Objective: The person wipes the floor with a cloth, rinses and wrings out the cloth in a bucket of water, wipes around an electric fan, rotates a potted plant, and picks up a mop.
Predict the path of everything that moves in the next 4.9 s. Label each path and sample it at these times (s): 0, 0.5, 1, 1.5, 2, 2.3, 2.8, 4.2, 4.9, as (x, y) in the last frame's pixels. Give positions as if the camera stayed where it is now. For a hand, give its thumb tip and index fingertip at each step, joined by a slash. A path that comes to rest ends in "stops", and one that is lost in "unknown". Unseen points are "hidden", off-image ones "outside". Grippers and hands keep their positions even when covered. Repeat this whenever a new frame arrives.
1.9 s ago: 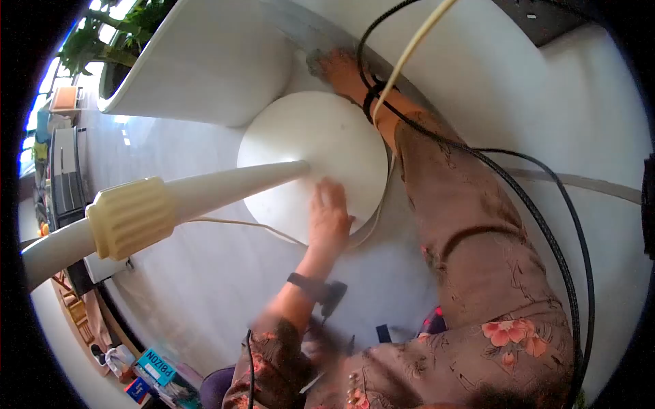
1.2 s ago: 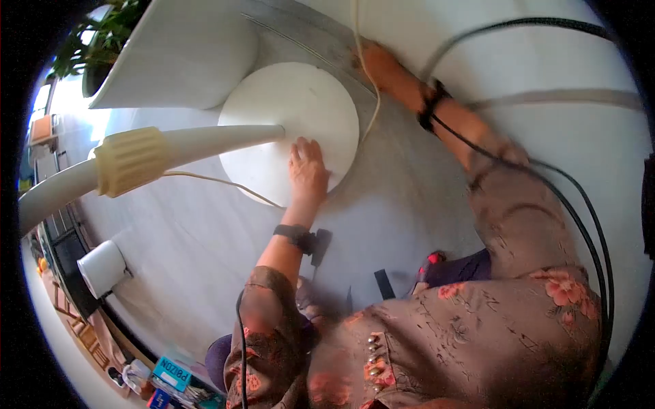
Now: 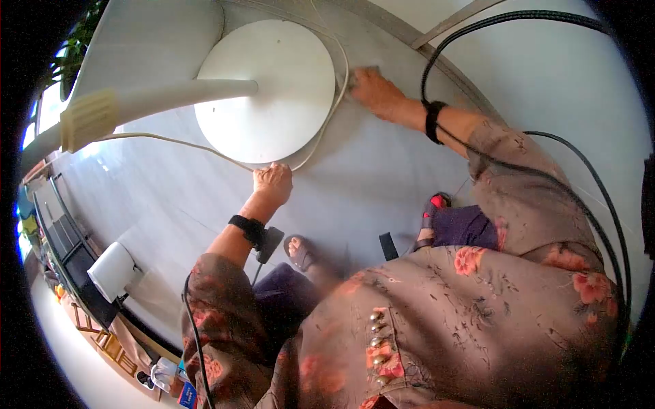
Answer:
grey cleaning cloth: (360, 80) (355, 48) (472, 151) (455, 109) (477, 114) (385, 59) (517, 171) (474, 155) (526, 170)
left hand: (287, 183)/(279, 172) (304, 170)/(297, 156) (311, 172)/(306, 157) (309, 173)/(305, 159) (312, 171)/(309, 156) (309, 173)/(305, 159) (313, 169)/(309, 155) (311, 164)/(306, 154) (315, 165)/(309, 152)
right hand: (359, 87)/(358, 80) (374, 45)/(366, 42) (482, 141)/(482, 137) (473, 111)/(470, 103) (479, 120)/(476, 110) (410, 67)/(404, 50) (512, 179)/(514, 175) (478, 174)/(483, 164) (522, 171)/(528, 166)

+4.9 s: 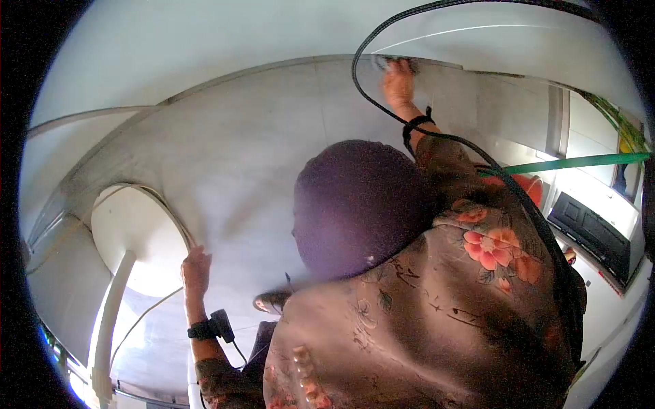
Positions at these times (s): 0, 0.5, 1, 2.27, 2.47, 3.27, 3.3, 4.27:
grey cleaning cloth: (389, 64) (445, 88) (275, 123) (164, 269) (135, 271) (137, 268) (141, 271) (95, 245)
left hand: (208, 253)/(200, 247) (204, 250)/(200, 245) (204, 266)/(195, 258) (183, 316)/(185, 308) (183, 315)/(185, 307) (188, 313)/(191, 306) (188, 312)/(191, 305) (194, 317)/(197, 311)
right hand: (385, 69)/(388, 60) (445, 93)/(447, 91) (287, 135)/(280, 126) (174, 283)/(171, 280) (143, 272)/(138, 269) (149, 271)/(141, 262) (155, 273)/(148, 265) (107, 246)/(104, 245)

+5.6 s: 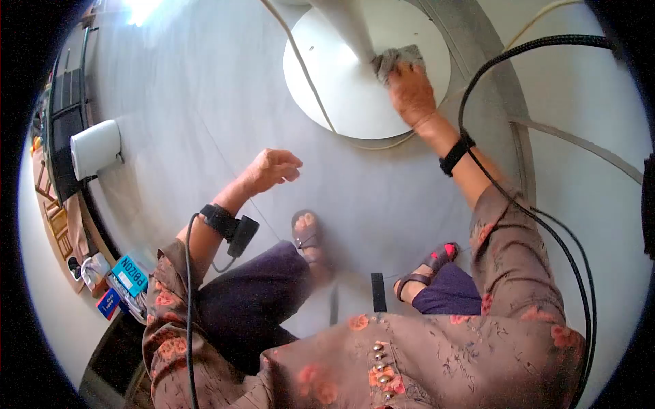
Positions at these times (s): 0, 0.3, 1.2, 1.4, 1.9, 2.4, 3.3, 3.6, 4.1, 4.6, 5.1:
grey cleaning cloth: (397, 62) (319, 21) (349, 189) (338, 185) (314, 201) (220, 218) (184, 46) (171, 16) outside outside outside
left hand: (294, 162)/(298, 164) (291, 185)/(296, 186) (195, 259)/(207, 253) (192, 279)/(203, 272) (252, 342)/(260, 335) unknown
right hand: (390, 84)/(391, 81) (318, 50)/(315, 44) (350, 192)/(360, 180) (331, 187)/(342, 176) (306, 204)/(313, 193) (213, 224)/(227, 208) (175, 45)/(196, 35) (165, 11)/(184, 6) outside outside outside

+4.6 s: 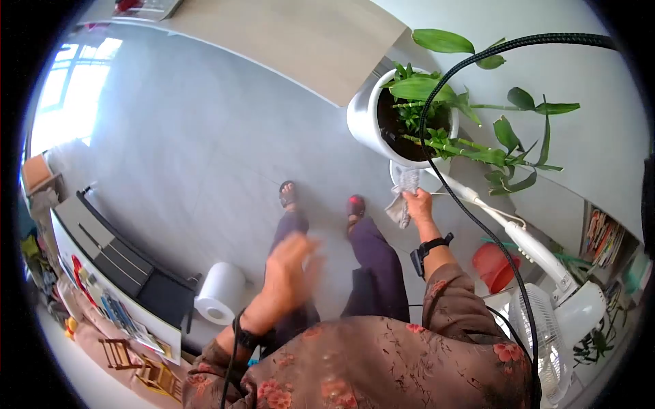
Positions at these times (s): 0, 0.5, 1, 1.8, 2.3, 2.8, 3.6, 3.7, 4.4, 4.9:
grey cleaning cloth: (404, 196) (441, 161) (470, 131) hidden hidden hidden (393, 317) (393, 324) (474, 312) (492, 302)
left hand: (317, 251)/(319, 241) (362, 118)/(354, 113) (377, 103)/(367, 94) (364, 108)/(358, 99) (367, 122)/(356, 121) (340, 138)/(332, 129) (328, 244)/(322, 231) (346, 258)/(339, 245) (468, 314)/(466, 308) (500, 294)/(497, 289)
right hand: (402, 192)/(408, 194) (456, 144)/(462, 148) (447, 126)/(458, 125) (448, 128)/(455, 128) (444, 120)/(451, 123) (435, 170)/(431, 171) (406, 305)/(401, 306) (405, 314)/(400, 313) (466, 331)/(467, 322) (513, 300)/(510, 299)

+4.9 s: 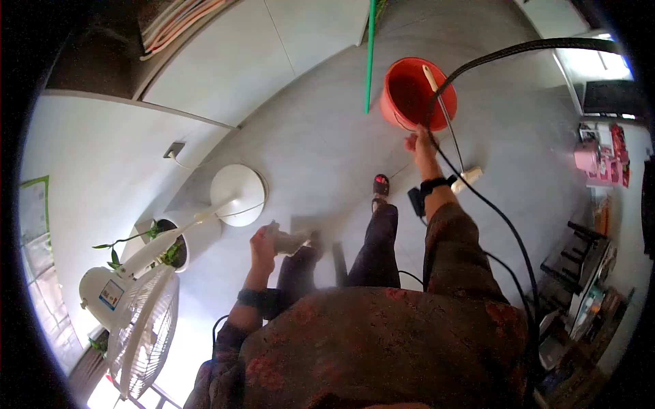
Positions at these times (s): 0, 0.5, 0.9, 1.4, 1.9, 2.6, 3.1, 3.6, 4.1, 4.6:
grey cleaning cloth: (289, 241) (320, 187) (318, 169) (326, 205) (272, 295) (248, 368) (209, 381) (177, 378) (158, 384) (151, 378)
left hand: (278, 227)/(279, 223) (294, 193)/(296, 196) (307, 182)/(299, 177) (363, 225)/(359, 213) (312, 354)/(295, 349) unknown
right hand: (417, 124)/(415, 127) (430, 110)/(436, 99) (428, 113)/(433, 106) (340, 217)/(332, 208) (275, 299)/(275, 296) (235, 369)/(239, 369) (199, 381)/(204, 382) (170, 378)/(174, 378) (154, 384)/(157, 384) (148, 378)/(150, 378)

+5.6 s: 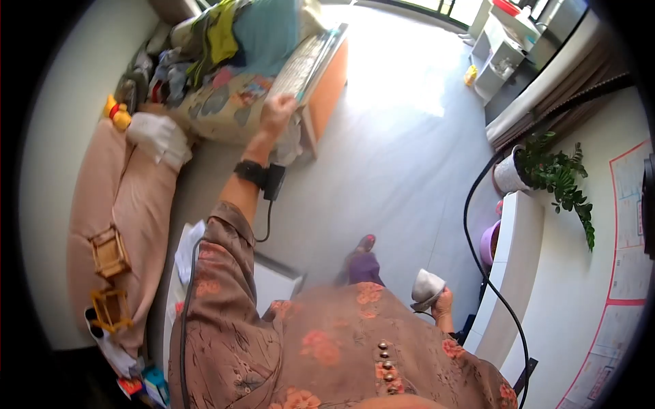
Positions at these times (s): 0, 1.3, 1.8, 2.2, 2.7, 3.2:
grey cleaning cloth: (427, 288) (381, 123) (402, 122) (422, 125) (473, 166) (543, 134)
long metal pole with teal collar and forked tip: (323, 58) (331, 29) (342, 12) (386, 28) (433, 46) (463, 84)
left hand: (293, 97)/(294, 97) (303, 94)/(300, 96) (300, 79)/(294, 86) (346, 71)/(340, 74) (372, 86)/(364, 88) (378, 101)/(368, 99)
right hand: (435, 281)/(432, 275) (386, 123)/(386, 124) (409, 118)/(408, 117) (430, 122)/(429, 119) (493, 166)/(487, 157) (551, 135)/(554, 136)

